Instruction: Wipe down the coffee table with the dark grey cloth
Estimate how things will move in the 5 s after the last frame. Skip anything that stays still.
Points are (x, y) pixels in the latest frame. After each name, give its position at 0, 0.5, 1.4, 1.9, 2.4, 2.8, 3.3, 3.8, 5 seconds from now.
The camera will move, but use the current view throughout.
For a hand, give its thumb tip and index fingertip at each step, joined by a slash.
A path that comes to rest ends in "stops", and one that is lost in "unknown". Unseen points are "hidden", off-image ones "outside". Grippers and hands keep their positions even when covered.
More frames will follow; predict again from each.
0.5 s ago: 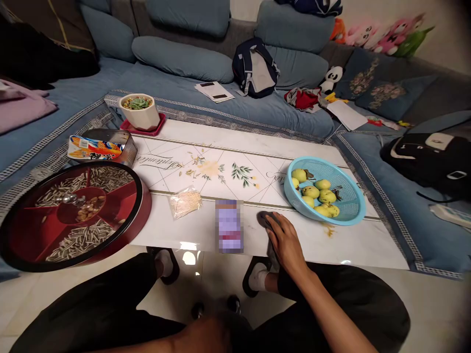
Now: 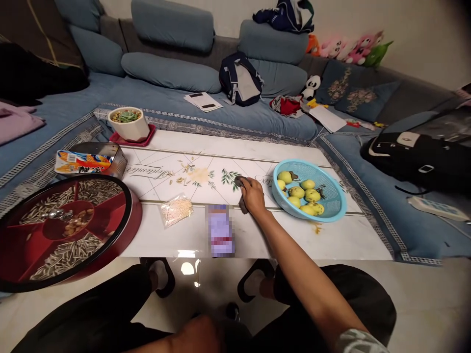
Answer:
dark grey cloth: (241, 190) (253, 209) (252, 223) (247, 210) (243, 203) (242, 202) (254, 223) (258, 233) (330, 236)
clear bag of toothpicks: (177, 210) (177, 210) (177, 210) (179, 210) (179, 206) (220, 173) (239, 171) stops
right hand: (244, 187)/(242, 179) (257, 208)/(254, 198) (255, 221)/(250, 209) (251, 204)/(247, 194) (244, 200)/(239, 191) (245, 199)/(239, 191) (257, 224)/(251, 212) (268, 234)/(260, 221) (329, 237)/(322, 225)

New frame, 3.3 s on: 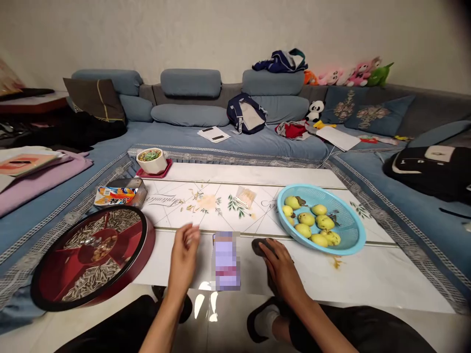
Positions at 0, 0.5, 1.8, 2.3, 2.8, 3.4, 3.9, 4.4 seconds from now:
dark grey cloth: (261, 253) (266, 264) (352, 273) (342, 271) (292, 273) (342, 289) (333, 279) (329, 279)
left hand: (200, 232)/(196, 223) (188, 285)/(182, 273) unknown
right hand: (265, 254)/(258, 240) (276, 266)/(268, 251) (351, 274)/(342, 259) (346, 277)/(334, 261) (305, 285)/(296, 269) (342, 285)/(335, 269) (330, 271)/(322, 257) (337, 273)/(328, 259)

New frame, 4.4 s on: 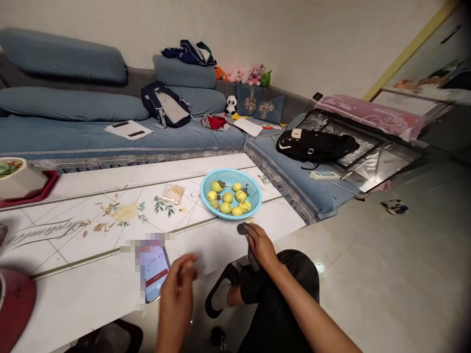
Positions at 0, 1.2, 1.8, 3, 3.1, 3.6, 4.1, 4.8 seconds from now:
dark grey cloth: (247, 238) (250, 217) (226, 222) (255, 229) (248, 213) (270, 208) (238, 216) (261, 206)
left hand: (192, 259)/(191, 254) (222, 205)/(217, 201) (224, 253)/(230, 250) (226, 254)/(233, 239) (226, 254)/(233, 239) (225, 254)/(231, 249) stops
right hand: (250, 232)/(245, 224) (248, 215)/(242, 207) (234, 225)/(227, 217) (255, 222)/(249, 218) (247, 213)/(241, 210) (266, 206)/(261, 202) (241, 212)/(235, 209) (260, 203)/(256, 199)

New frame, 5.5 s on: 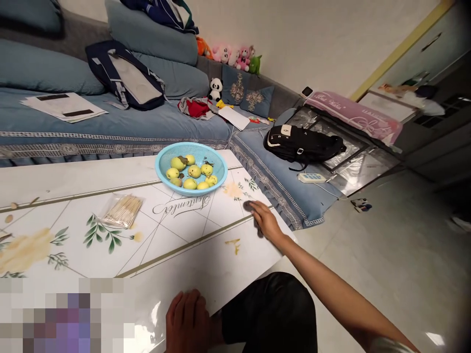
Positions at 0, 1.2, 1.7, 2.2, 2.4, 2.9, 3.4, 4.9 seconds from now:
dark grey cloth: (251, 211) (262, 221) (267, 230) (260, 249) (235, 256) (235, 259) (240, 271) (236, 261)
right hand: (252, 208)/(246, 202) (260, 221)/(253, 215) (263, 232)/(254, 227) (252, 244)/(244, 241) (244, 259)/(236, 253) (236, 255)/(229, 250) (239, 263)/(233, 258) (234, 257)/(227, 245)

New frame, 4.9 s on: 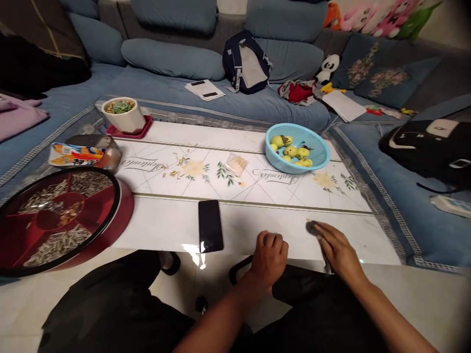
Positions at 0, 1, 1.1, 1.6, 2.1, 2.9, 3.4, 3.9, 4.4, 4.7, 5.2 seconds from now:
dark grey cloth: (316, 234) (288, 231) (320, 236) (277, 218) (296, 216) (331, 232) (319, 229) (328, 228) (307, 219) (313, 241) (305, 228)
right hand: (315, 230)/(308, 219) (291, 233)/(285, 222) (328, 237)/(320, 226) (284, 222)/(279, 213) (303, 222)/(297, 213) (324, 223)/(313, 218) (318, 222)/(309, 217) (326, 222)/(318, 216) (312, 222)/(305, 214) (313, 233)/(305, 225) (308, 225)/(300, 220)

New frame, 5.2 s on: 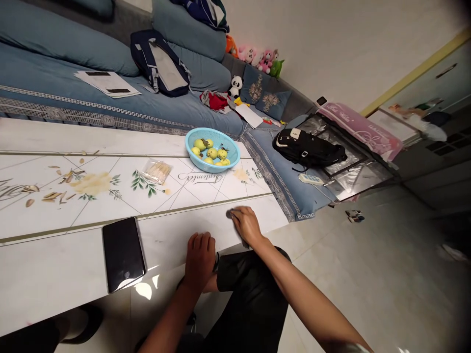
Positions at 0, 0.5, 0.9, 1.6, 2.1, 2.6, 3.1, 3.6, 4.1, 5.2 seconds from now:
dark grey cloth: (233, 219) (240, 208) (242, 211) (216, 226) (220, 208) (244, 183) (255, 192) (241, 201) (225, 201) (211, 250)
left hand: (208, 244)/(215, 241) (207, 243)/(214, 242) (207, 244)/(214, 241) (208, 243)/(213, 240) (208, 243)/(213, 240) (207, 244)/(214, 240) (208, 244)/(215, 240) (207, 244)/(214, 241) (202, 260)/(213, 265) (217, 207)/(208, 222)
right hand: (234, 216)/(228, 212) (242, 209)/(237, 207) (243, 213)/(239, 211) (224, 225)/(218, 219) (226, 214)/(223, 203) (243, 183)/(240, 179) (253, 191)/(249, 185) (240, 202)/(235, 197) (224, 200)/(220, 194) (243, 209)/(230, 212)

